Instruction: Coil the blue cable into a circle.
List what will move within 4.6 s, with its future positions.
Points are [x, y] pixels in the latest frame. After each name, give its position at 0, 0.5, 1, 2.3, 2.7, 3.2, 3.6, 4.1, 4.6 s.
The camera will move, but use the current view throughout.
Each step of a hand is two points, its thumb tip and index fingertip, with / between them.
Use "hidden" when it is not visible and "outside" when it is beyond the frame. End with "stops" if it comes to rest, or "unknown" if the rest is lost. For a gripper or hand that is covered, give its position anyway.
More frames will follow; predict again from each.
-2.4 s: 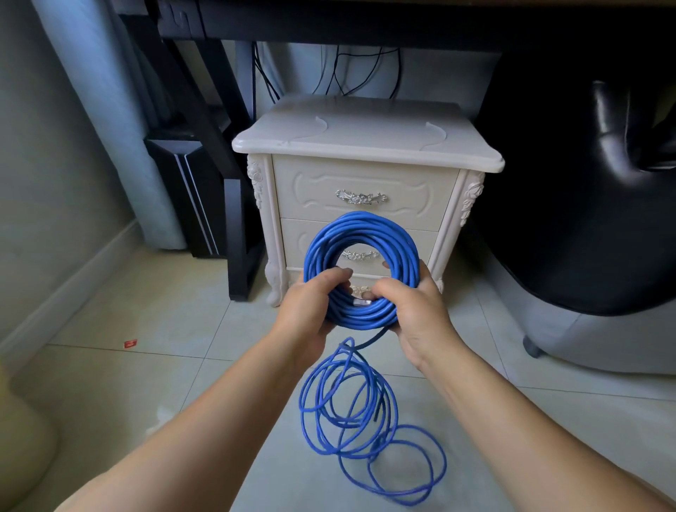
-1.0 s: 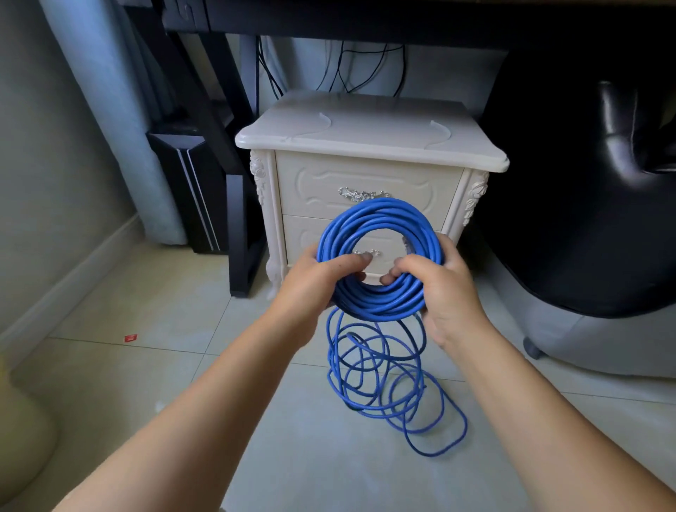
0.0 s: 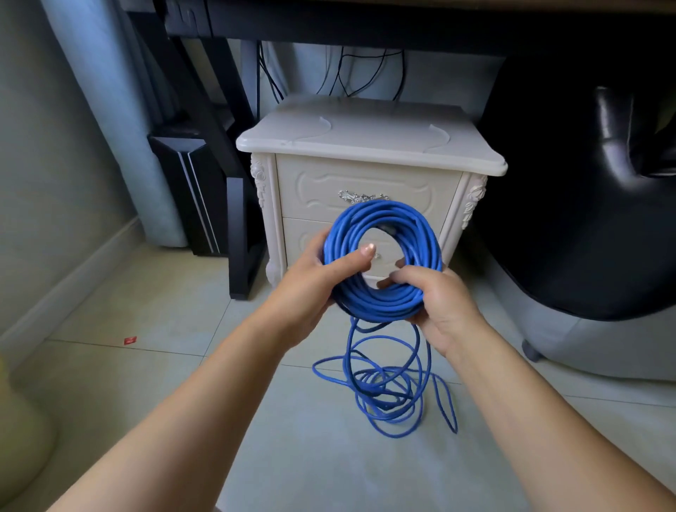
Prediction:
blue cable: [382, 262] [423, 247] [383, 309] [327, 291] [339, 279] [374, 278] [370, 313] [359, 263] [364, 308]
left hand: [375, 256]/[363, 233] [349, 289]/[356, 295] [379, 297]/[381, 266] [313, 280]/[333, 243] [324, 270]/[333, 232] [354, 272]/[348, 251] [365, 287]/[364, 283] [342, 251]/[341, 254] [355, 299]/[363, 253]
right hand: [389, 276]/[393, 265] [428, 272]/[433, 259] [404, 314]/[398, 289] [400, 265]/[403, 251] [350, 293]/[358, 275] [394, 287]/[393, 255] [376, 295]/[370, 260] [360, 284]/[378, 266] [383, 311]/[373, 278]

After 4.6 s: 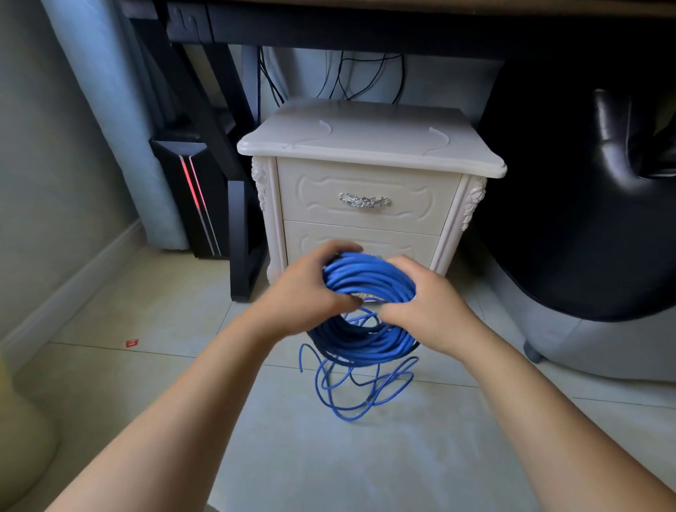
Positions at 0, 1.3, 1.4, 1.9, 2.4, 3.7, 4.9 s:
blue cable: [364, 309] [367, 297] [366, 307] [359, 281] [383, 267] [452, 236] [369, 292]
left hand: [355, 300]/[363, 255] [365, 296]/[365, 234] [367, 303]/[371, 243] [343, 267]/[337, 248] [353, 239]/[365, 255] [352, 290]/[370, 272] [351, 271]/[352, 260]
right hand: [383, 313]/[373, 280] [380, 296]/[374, 262] [376, 302]/[367, 265] [364, 288]/[375, 264] [394, 282]/[394, 274] [450, 257]/[457, 253] [370, 288]/[377, 256]

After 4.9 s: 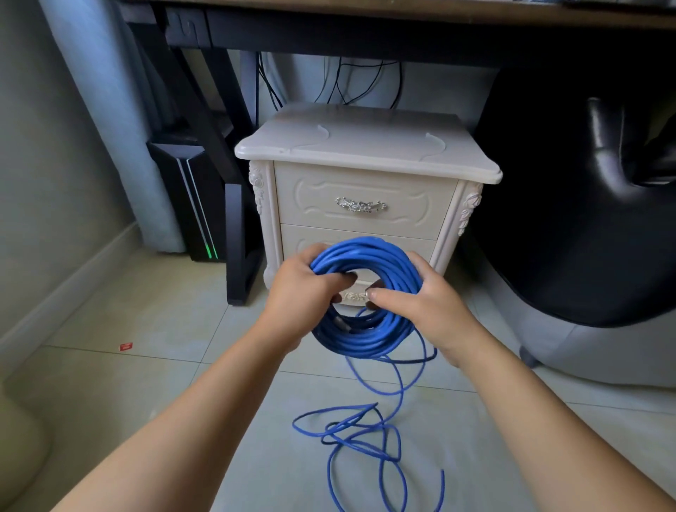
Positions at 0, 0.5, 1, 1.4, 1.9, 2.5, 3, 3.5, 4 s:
blue cable: [364, 298] [359, 270] [361, 319] [365, 308] [362, 271] [361, 319] [361, 300] [363, 283] [367, 287]
left hand: [347, 276]/[348, 266] [344, 269]/[341, 264] [353, 313]/[366, 267] [349, 298]/[348, 274] [350, 276]/[341, 266] [362, 305]/[364, 238] [339, 286]/[337, 269] [338, 278]/[334, 270] [345, 286]/[343, 280]
right hand: [366, 294]/[373, 261] [363, 290]/[379, 273] [375, 320]/[365, 283] [368, 296]/[378, 261] [359, 293]/[379, 274] [383, 316]/[383, 295] [372, 288]/[377, 266] [376, 297]/[386, 270] [379, 296]/[386, 269]

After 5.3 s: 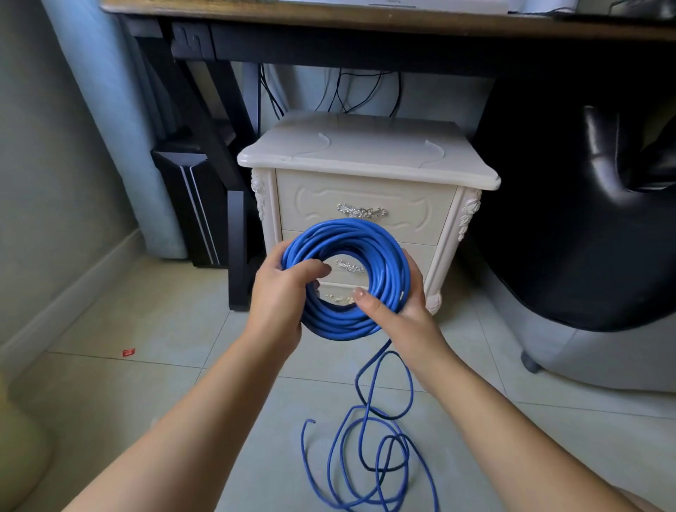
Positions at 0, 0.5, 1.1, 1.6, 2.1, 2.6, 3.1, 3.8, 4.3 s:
blue cable: [346, 279] [373, 286] [361, 326] [355, 290] [373, 281] [362, 319] [361, 291] [424, 266] [414, 266]
left hand: [326, 272]/[321, 248] [356, 288]/[348, 268] [349, 310]/[356, 288] [337, 283]/[331, 271] [363, 283]/[349, 260] [354, 313]/[353, 282] [358, 275]/[344, 266] [397, 308]/[394, 340] [337, 270]/[367, 273]
right hand: [351, 294]/[386, 248] [383, 303]/[391, 270] [365, 315]/[367, 270] [364, 297]/[380, 277] [385, 297]/[396, 272] [375, 311]/[367, 272] [374, 303]/[383, 284] [426, 288]/[435, 274] [416, 290]/[421, 276]

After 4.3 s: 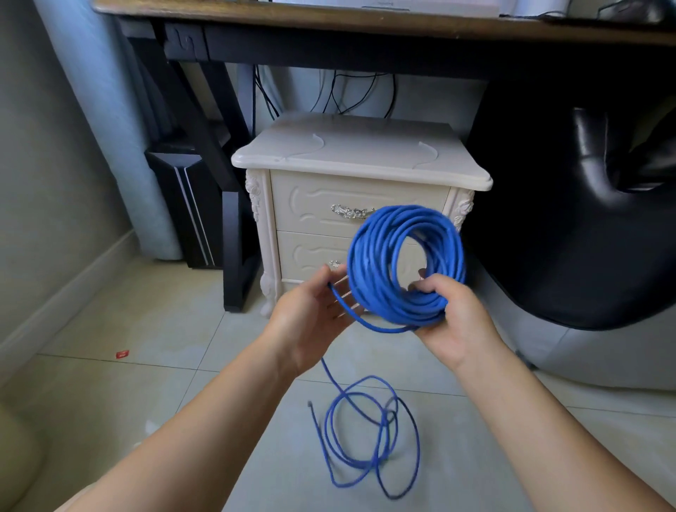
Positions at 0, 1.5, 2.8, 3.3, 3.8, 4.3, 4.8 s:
blue cable: [406, 266] [331, 315] [355, 332] [356, 300] [369, 290] [356, 317] [358, 277]
left hand: [330, 270]/[360, 273] [316, 315]/[340, 269] [351, 315]/[348, 299] [334, 292]/[331, 275] [356, 293]/[345, 274] [340, 308]/[344, 287] [342, 280]/[334, 268]
right hand: [408, 290]/[413, 276] [381, 267]/[361, 276] [364, 317]/[363, 275] [363, 299]/[375, 276] [380, 301]/[397, 262] [361, 309]/[365, 264] [367, 297]/[382, 281]

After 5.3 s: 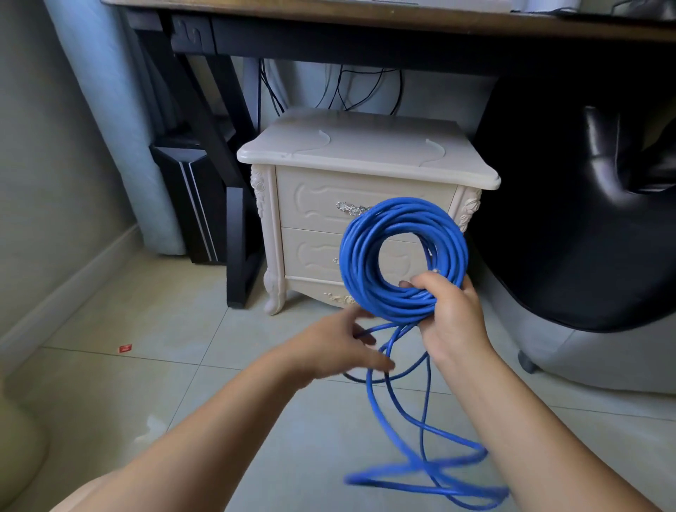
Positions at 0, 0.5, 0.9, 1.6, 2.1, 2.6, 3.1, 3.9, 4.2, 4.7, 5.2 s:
blue cable: [404, 261] [439, 247] [450, 261] [384, 286] [370, 314] [372, 274] [360, 311] [374, 291] [401, 285] [452, 260] [371, 323]
left hand: [396, 364]/[384, 321] [396, 321]/[408, 318] [330, 258]/[341, 252] [366, 300]/[351, 235] [353, 301]/[363, 273] [353, 279]/[343, 269] [349, 306]/[359, 253] [370, 287]/[349, 246] [385, 271]/[382, 272] [307, 273]/[319, 285] [363, 320]/[371, 262]
right hand: [410, 283]/[424, 268] [432, 272]/[445, 275] [453, 282]/[467, 275] [401, 296]/[412, 259] [379, 312]/[379, 265] [370, 296]/[390, 271] [377, 316]/[371, 277] [385, 297]/[396, 279] [414, 295]/[420, 281] [456, 281]/[466, 276] [384, 320]/[373, 282]

